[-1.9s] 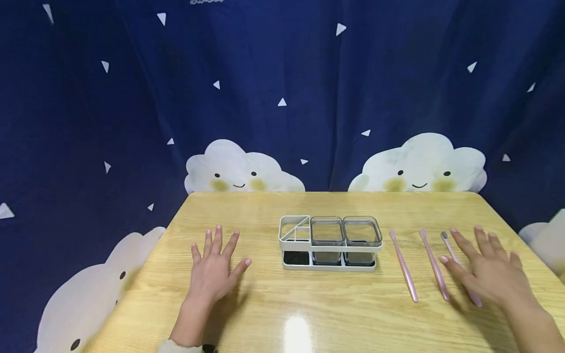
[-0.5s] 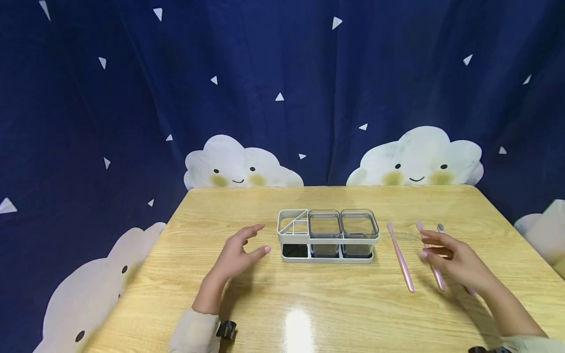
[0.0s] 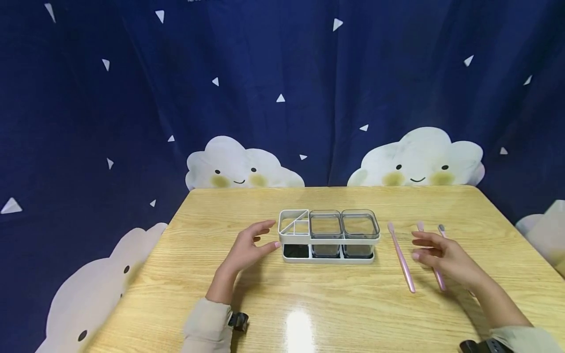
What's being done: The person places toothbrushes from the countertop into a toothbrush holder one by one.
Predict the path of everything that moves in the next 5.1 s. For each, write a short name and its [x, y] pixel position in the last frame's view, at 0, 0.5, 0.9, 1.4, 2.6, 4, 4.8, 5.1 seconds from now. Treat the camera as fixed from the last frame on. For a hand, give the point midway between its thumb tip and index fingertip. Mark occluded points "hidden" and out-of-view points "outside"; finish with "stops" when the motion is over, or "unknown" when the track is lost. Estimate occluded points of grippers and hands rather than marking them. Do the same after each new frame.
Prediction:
pink toothbrush: [403, 257] [403, 257] [403, 257] [402, 258] [402, 255] [403, 234] [386, 212] [378, 206]
left hand: [279, 232] [284, 225] stops
right hand: [415, 242] [408, 244] [404, 246] [404, 252] [402, 250] [402, 228] [387, 209] [380, 204]

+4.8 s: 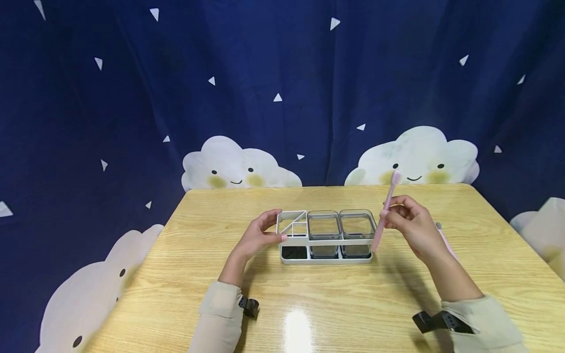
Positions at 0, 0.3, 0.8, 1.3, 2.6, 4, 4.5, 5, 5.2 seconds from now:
pink toothbrush: [385, 212] [377, 207] [361, 201] [349, 195] [317, 204] [306, 218] [306, 222] [308, 227] [308, 227]
right hand: [385, 209] [378, 204] [363, 198] [350, 194] [321, 202] [308, 218] [308, 219] [322, 217] [330, 218]

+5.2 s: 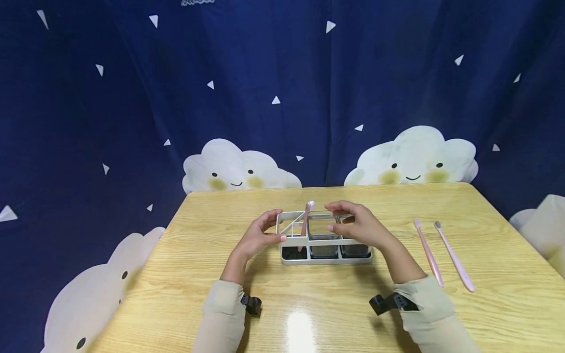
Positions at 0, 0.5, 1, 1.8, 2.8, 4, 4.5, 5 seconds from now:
right hand: [329, 218] [347, 217] [363, 215] [390, 218] [415, 227] [423, 234] [423, 239] [422, 244]

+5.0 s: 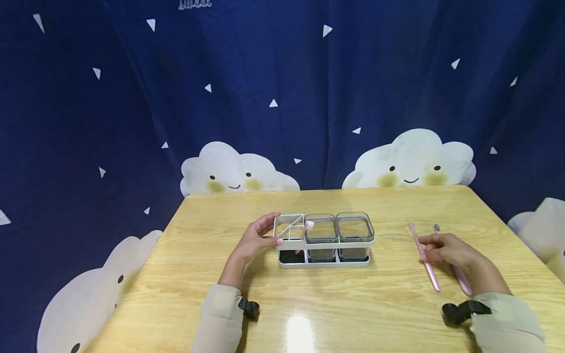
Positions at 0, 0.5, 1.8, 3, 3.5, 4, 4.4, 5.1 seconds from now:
pink toothbrush: [425, 257] [424, 257] [418, 246] [396, 218] [376, 207] [359, 206] [350, 206] [332, 206]
right hand: [420, 247] [421, 249] [416, 235] [395, 209] [379, 200] [363, 200] [354, 201] [335, 203]

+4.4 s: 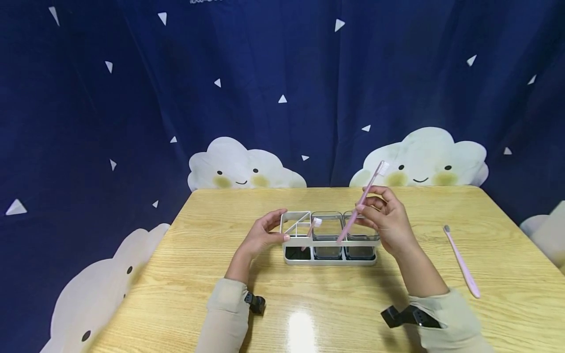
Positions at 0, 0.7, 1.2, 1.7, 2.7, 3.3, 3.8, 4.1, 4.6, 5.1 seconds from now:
pink toothbrush: [359, 204] [341, 204] [332, 204] [327, 207] [316, 217] [312, 223] [312, 225] [311, 231] stops
right hand: [362, 200] [343, 201] [333, 206] [327, 211] [315, 222] [312, 226] [312, 227] [320, 226] [334, 223] [345, 228]

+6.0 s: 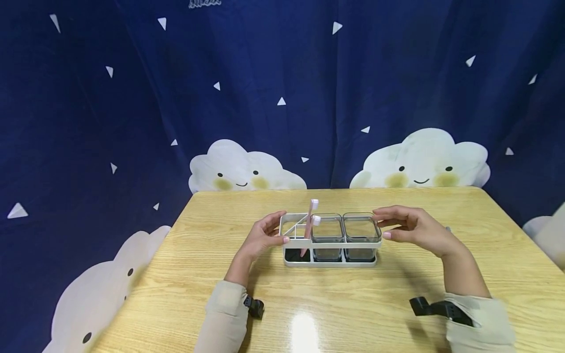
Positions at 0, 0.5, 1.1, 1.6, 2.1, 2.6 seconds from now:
right hand: [381, 224] [399, 223] [419, 225] [431, 228] [444, 233] [455, 237]

